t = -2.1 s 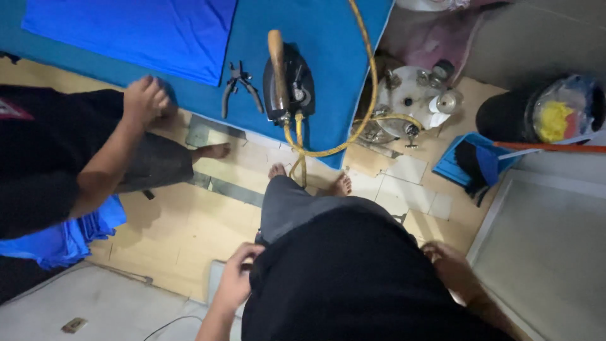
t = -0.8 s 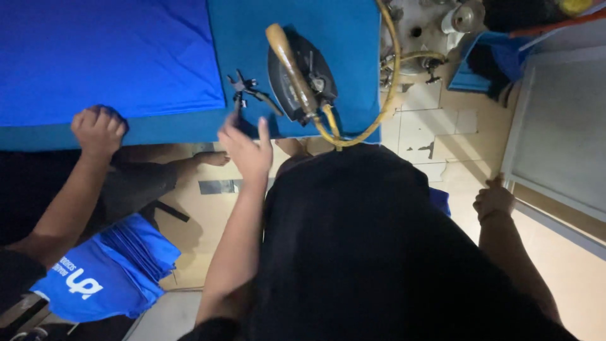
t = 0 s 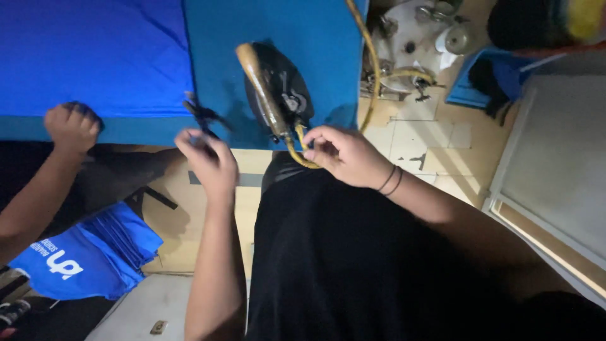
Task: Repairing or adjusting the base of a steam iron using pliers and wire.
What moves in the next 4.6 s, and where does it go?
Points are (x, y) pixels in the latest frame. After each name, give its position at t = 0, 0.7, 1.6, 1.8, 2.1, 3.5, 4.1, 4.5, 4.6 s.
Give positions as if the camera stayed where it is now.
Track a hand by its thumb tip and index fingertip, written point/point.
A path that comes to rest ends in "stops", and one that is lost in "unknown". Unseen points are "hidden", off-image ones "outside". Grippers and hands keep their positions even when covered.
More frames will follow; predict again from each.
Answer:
black pliers with grey handles: (203, 118) (351, 138) (329, 145) (324, 142) (321, 142) (328, 122) (322, 140) stops
black steam iron with wooden handle: (276, 92) (276, 92) (279, 105) (279, 105) (278, 105) (285, 104) (287, 112) stops
left hand: (215, 137)/(198, 128) (239, 96)/(244, 89) (272, 96)/(272, 91) (272, 98)/(272, 92) (272, 97)/(273, 93) (277, 102)/(275, 96) (281, 99)/(275, 98) (283, 100)/(275, 101) (285, 101)/(276, 103)
right hand: (309, 149)/(310, 140) (349, 143)/(333, 139) (336, 154)/(319, 154) (328, 151)/(316, 154) (327, 152)/(317, 156) (336, 133)/(343, 143) (308, 153)/(329, 164) (311, 153)/(337, 156) (308, 152)/(336, 152)

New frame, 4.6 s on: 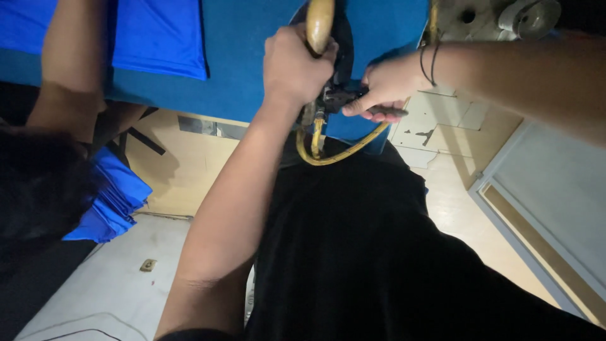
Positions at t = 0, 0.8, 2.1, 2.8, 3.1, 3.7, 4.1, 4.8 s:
black pliers with grey handles: (358, 95) (346, 122) (381, 21) (361, 27) stops
left hand: (328, 42)/(316, 43) (333, 45)/(320, 43) (332, 37)/(315, 22) (333, 31)/(309, 29) (333, 31)/(308, 32) (335, 29)/(314, 34) stops
right hand: (340, 111)/(371, 115) (348, 131)/(341, 142) (359, 49)/(384, 59) (329, 104)/(338, 90) (334, 98)/(341, 93) (331, 94)/(342, 93) (339, 95)/(335, 88) (334, 104)/(337, 87)

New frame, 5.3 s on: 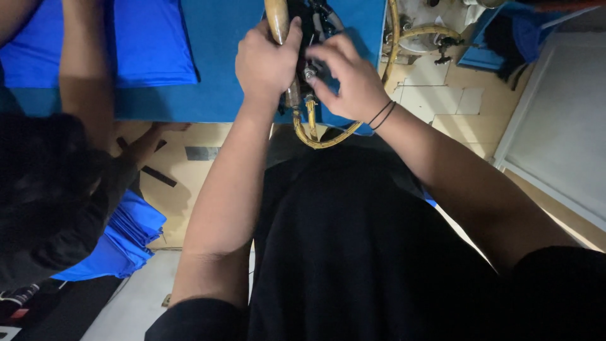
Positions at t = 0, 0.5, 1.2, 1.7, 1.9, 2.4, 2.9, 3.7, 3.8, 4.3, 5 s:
left hand: (299, 20)/(286, 30) (291, 33)/(280, 15) (278, 98)/(285, 96) (281, 88)/(284, 85) (281, 88)/(281, 88) (284, 90)/(287, 86) (293, 89)/(288, 85) (277, 58)/(277, 53) (283, 45)/(280, 35) (293, 42)/(293, 37) (293, 45)/(301, 44)
right hand: (310, 85)/(310, 58) (322, 44)/(324, 33) (324, 73)/(334, 48) (304, 90)/(316, 93) (303, 92)/(319, 97) (306, 91)/(322, 100) (308, 98)/(323, 103) (325, 80)/(339, 59) (323, 68)/(328, 60) (312, 52)/(317, 65) (283, 83)/(311, 74)

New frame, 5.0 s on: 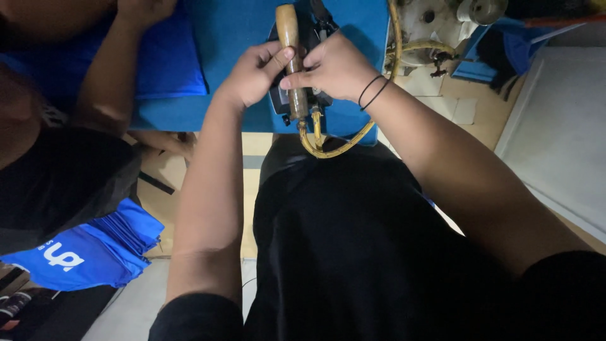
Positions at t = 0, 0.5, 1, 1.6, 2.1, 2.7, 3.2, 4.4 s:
black pliers with grey handles: (325, 23) (325, 23) (325, 23) (325, 23) (324, 24) (348, 71) (333, 96) (329, 104)
left hand: (294, 51)/(301, 52) (290, 46)/(289, 61) stops
right hand: (285, 87)/(311, 80) (282, 85)/(309, 82) (311, 76)/(318, 61) (309, 93)/(310, 86) (318, 37)/(338, 8) (351, 88)/(357, 88) (354, 113)/(336, 115) (349, 123)/(336, 118)

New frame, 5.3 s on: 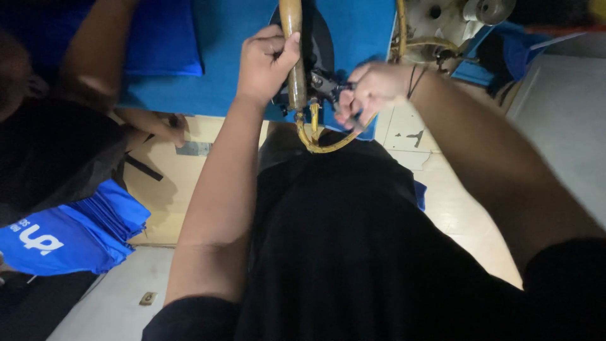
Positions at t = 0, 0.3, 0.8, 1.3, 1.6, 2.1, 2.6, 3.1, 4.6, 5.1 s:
black pliers with grey handles: (336, 94) (334, 103) (338, 93) (340, 94) (341, 91) (330, 105) (340, 91) (330, 105) (341, 93) (322, 110)
left hand: (299, 40)/(293, 51) (298, 43)/(293, 53) (298, 41)/(293, 52) (298, 42)/(292, 52) (298, 41)/(291, 52) (300, 44)/(294, 53) (301, 44)/(294, 55) (301, 45)/(293, 56) (302, 46)/(295, 58) (305, 50)/(291, 64)
right hand: (369, 109)/(350, 112) (355, 118)/(332, 122) (365, 109)/(343, 104) (368, 109)/(342, 119) (372, 100)/(349, 106) (347, 121)/(344, 117) (371, 105)/(353, 118) (346, 122)/(342, 122) (374, 106)/(350, 108) (331, 131)/(321, 133)

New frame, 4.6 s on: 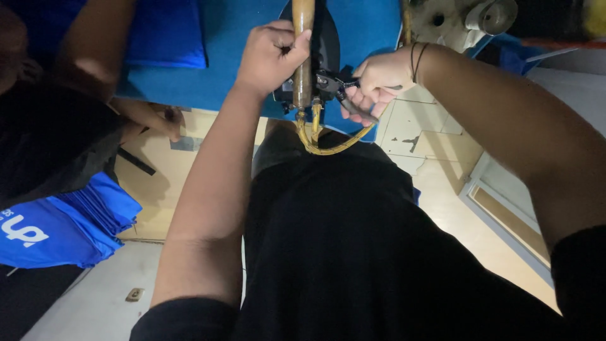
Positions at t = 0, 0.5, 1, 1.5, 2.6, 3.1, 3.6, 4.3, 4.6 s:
black pliers with grey handles: (344, 88) (323, 105) (329, 90) (334, 87) (333, 88) (320, 100) (329, 91) (322, 97) (330, 96)
black steam iron with wooden handle: (308, 53) (308, 53) (298, 44) (298, 45) (296, 47) (296, 45) (296, 50) stops
left hand: (309, 36)/(300, 48) (311, 41)/(295, 55) (307, 26)/(296, 43) stops
right hand: (376, 103)/(351, 105) (332, 127)/(321, 128) (345, 108)/(323, 115) (363, 103)/(344, 113) (362, 103)/(344, 110) (329, 122)/(321, 126) (354, 107)/(331, 114) (334, 111)/(319, 117) (356, 115)/(330, 120)

